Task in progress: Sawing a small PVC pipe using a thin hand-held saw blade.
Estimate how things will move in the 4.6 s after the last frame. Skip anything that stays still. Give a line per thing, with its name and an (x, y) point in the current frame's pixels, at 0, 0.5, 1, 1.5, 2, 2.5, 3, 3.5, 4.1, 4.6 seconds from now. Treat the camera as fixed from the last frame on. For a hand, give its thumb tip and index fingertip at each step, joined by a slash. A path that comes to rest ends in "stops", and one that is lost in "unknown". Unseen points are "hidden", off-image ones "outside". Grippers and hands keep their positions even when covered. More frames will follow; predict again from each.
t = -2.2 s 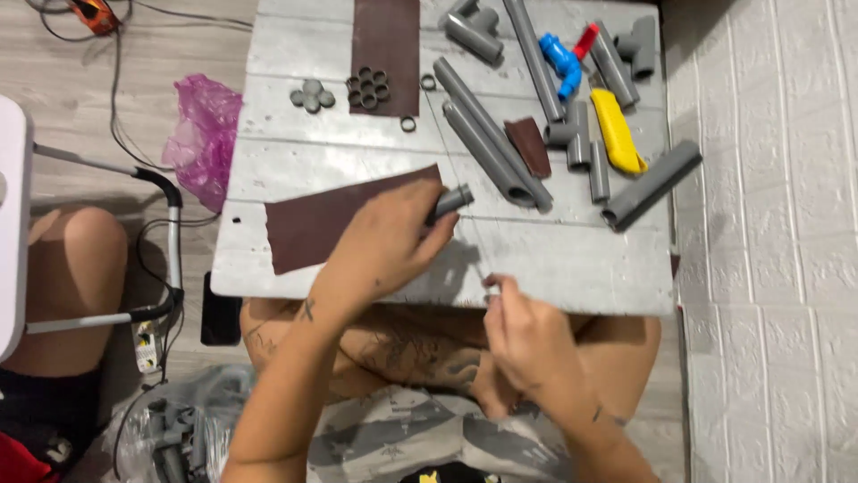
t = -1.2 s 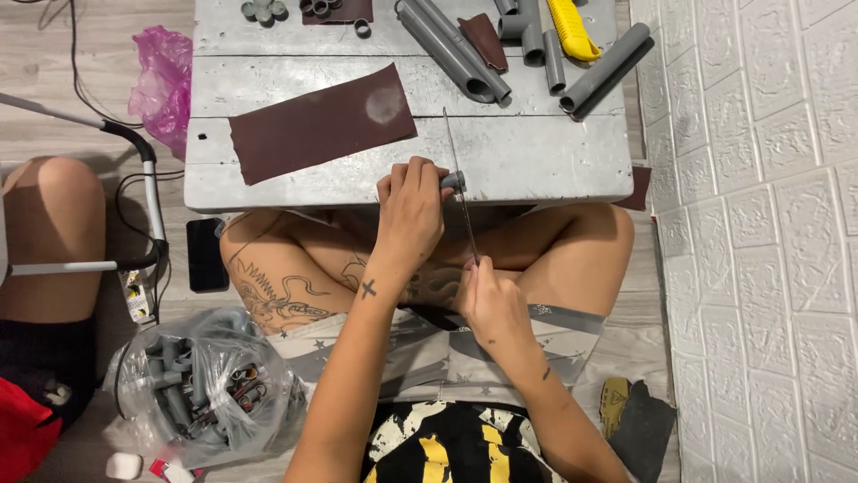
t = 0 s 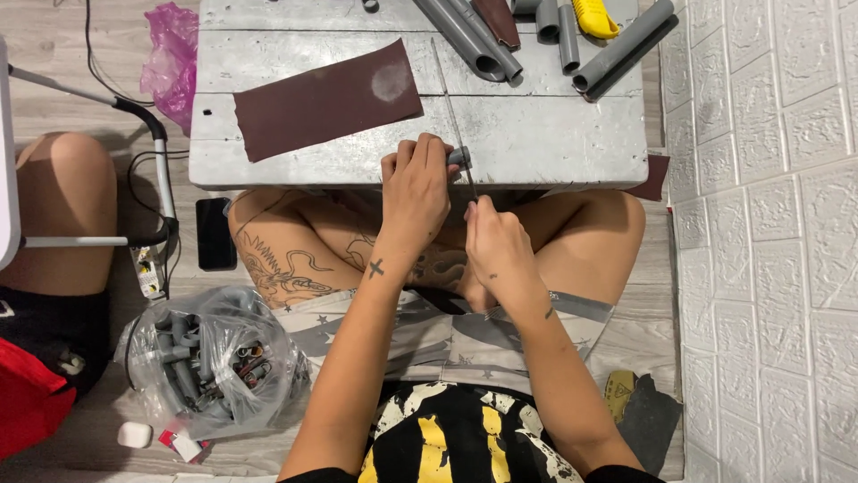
short gray PVC pipe: (456, 157) (455, 157) (454, 155) (453, 149) (457, 147) (453, 146) (457, 145) (451, 139) (415, 54) (414, 37)
thin hacksaw blade: (454, 123) (454, 115) (482, 83) (466, 140) (474, 146) (466, 148) (468, 154) (463, 142) (426, 58) (429, 68)
left hand: (459, 163)/(448, 154) (459, 162)/(447, 153) (459, 160)/(447, 147) (457, 155)/(448, 140) (456, 152)/(448, 139) (456, 151)/(448, 136) (457, 149)/(450, 135) (458, 150)/(448, 130) (397, 34)/(385, 56) (376, 37)/(381, 50)
right hand: (476, 206)/(474, 223) (472, 196)/(473, 219) (486, 159)/(482, 187) (483, 229)/(483, 241) (491, 234)/(489, 248) (485, 236)/(484, 250) (481, 243)/(482, 254) (485, 219)/(491, 242) (443, 140)/(445, 171) (444, 167)/(454, 181)

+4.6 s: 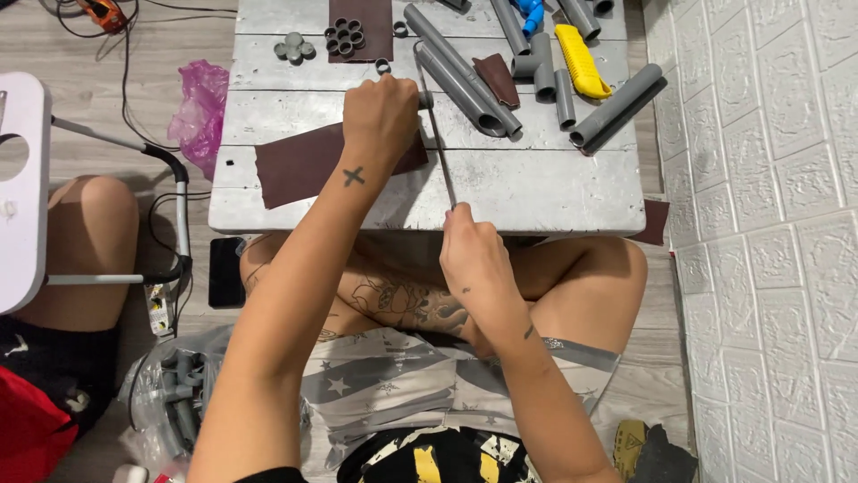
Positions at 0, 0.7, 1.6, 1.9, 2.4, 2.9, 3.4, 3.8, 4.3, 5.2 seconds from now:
short gray PVC pipe: (424, 101) (411, 109) (401, 114) (370, 94) (435, 151) (448, 160) (440, 144) (421, 116) (384, 81) (443, 128)
thin hacksaw blade: (436, 131) (428, 144) (418, 157) (464, 173) (442, 139) (448, 128) (440, 129) (429, 126) (489, 168) (445, 92)
left hand: (389, 101)/(393, 112) (386, 114)/(384, 117) (372, 118)/(372, 126) (350, 99)/(343, 103) (413, 157)/(408, 160) (433, 154)/(422, 162) (426, 139)/(417, 146) (410, 122)/(398, 123) (370, 92)/(364, 93) (424, 141)/(419, 130)
right hand: (449, 220)/(459, 233) (454, 233)/(463, 242) (445, 249)/(455, 256) (484, 272)/(483, 273) (464, 229)/(467, 236) (467, 203)/(465, 221) (469, 212)/(463, 223) (462, 225)/(463, 222) (497, 258)/(497, 258) (468, 189)/(466, 195)

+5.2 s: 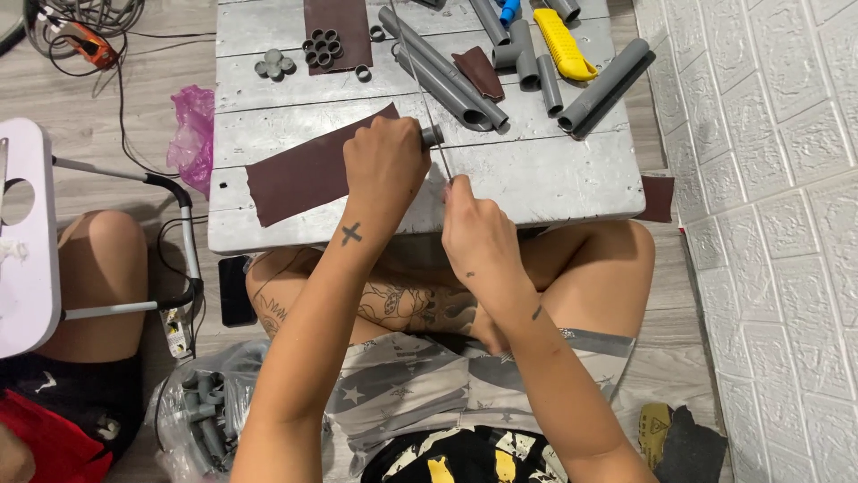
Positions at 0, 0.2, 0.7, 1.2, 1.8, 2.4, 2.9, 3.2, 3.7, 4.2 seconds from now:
short gray PVC pipe: (429, 137) (435, 132) (349, 76) (410, 142) (436, 209) (445, 201) (444, 196) stops
thin hacksaw blade: (424, 102) (427, 90) (436, 170) (442, 119) (463, 180) (454, 194) (456, 196) (456, 201) (458, 207) (454, 200)
left hand: (411, 152)/(405, 141) (415, 145)/(411, 138) (335, 88)/(325, 96) (421, 158)/(416, 166) (427, 216)/(428, 203) (437, 203)/(427, 171) (439, 201)/(432, 174) (443, 199)/(433, 192) stops
right hand: (456, 196)/(456, 201) (459, 188)/(459, 198) (467, 258)/(467, 251) (466, 207)/(462, 216) (483, 276)/(473, 279) (471, 282)/(467, 285) (473, 285)/(468, 288) (472, 288)/(467, 292) (474, 292)/(471, 300) (466, 284)/(463, 293)

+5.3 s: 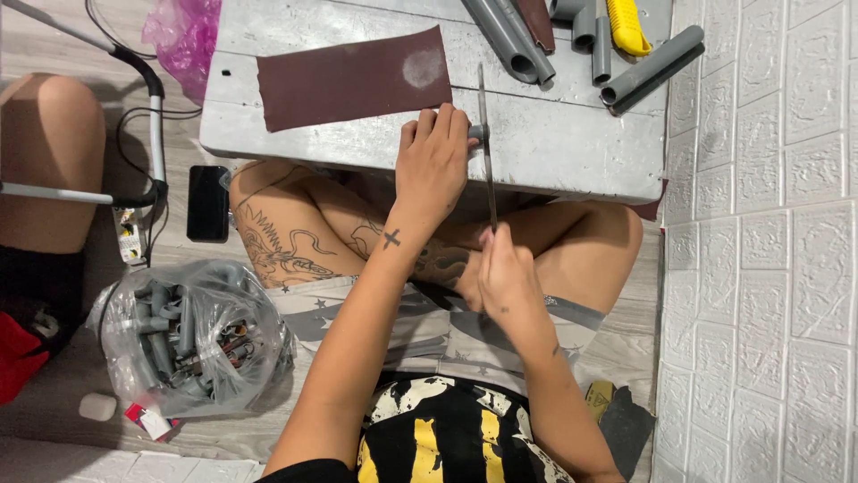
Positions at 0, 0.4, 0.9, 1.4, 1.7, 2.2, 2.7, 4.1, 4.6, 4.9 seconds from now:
thin hacksaw blade: (487, 148) (486, 158) (483, 108) (485, 118) (487, 137) (483, 101) (494, 165) (491, 169) (484, 124) (490, 158)
right hand: (488, 234)/(481, 245) (487, 249)/(484, 262) (490, 198)/(483, 215) (494, 206)/(489, 222) (496, 227)/(491, 241) (495, 186)/(487, 207) (506, 252)/(501, 271) (501, 254)/(497, 277) (494, 213)/(493, 235) (501, 245)/(497, 269)

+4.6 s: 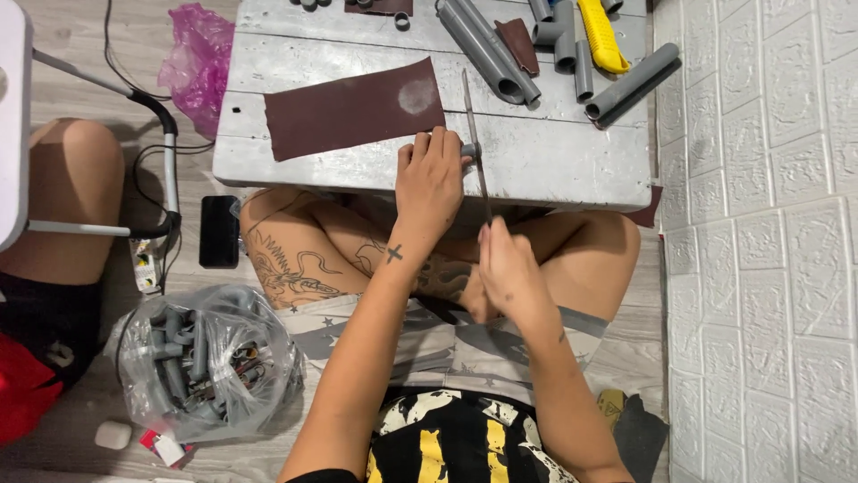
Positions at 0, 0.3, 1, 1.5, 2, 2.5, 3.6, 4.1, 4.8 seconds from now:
thin hacksaw blade: (476, 148) (483, 178) (483, 177) (481, 174) (474, 132) (475, 141) (485, 189) stops
right hand: (488, 228)/(488, 250) (495, 258)/(493, 281) (496, 256)/(491, 276) (493, 256)/(489, 276) (487, 211)/(482, 235) (487, 218)/(486, 240) (499, 269)/(495, 288) (512, 276)/(504, 282) (503, 278)/(503, 284)

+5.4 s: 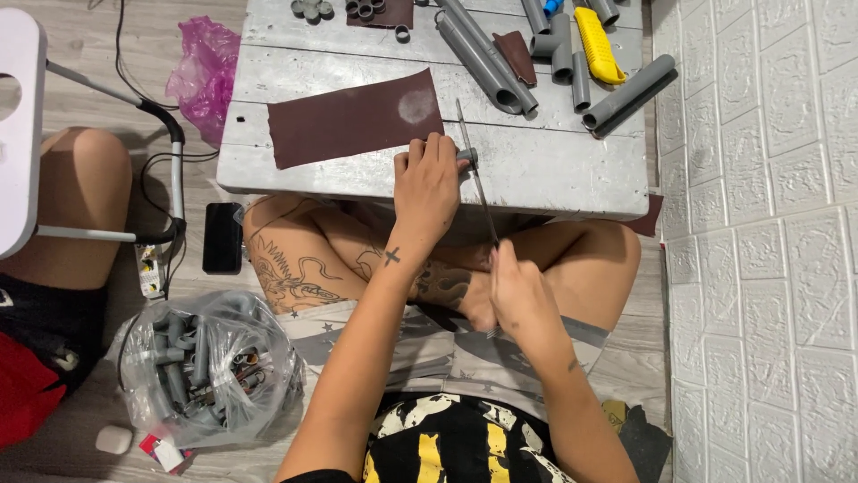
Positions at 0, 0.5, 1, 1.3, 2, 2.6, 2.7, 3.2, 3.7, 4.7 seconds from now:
thin hacksaw blade: (476, 172) (472, 156) (488, 202) (479, 180) (466, 146) (469, 145) (466, 144) (464, 142) (470, 143) (462, 132)
left hand: (470, 159)/(449, 161) (471, 161)/(449, 162) (470, 160)/(448, 160) (469, 160)/(449, 161) (460, 163)/(454, 154) (466, 163)/(457, 150) (467, 162)/(460, 146) (460, 159)/(456, 147) (466, 161)/(460, 149) (461, 156)/(452, 143)
right hand: (495, 257)/(501, 264) (490, 235)/(497, 246) (512, 285)/(516, 295) (502, 261)/(505, 270) (491, 222)/(497, 233) (488, 222)/(491, 232) (488, 223)/(490, 231) (485, 221)/(491, 225) (488, 225)/(494, 243) (488, 211)/(494, 221)

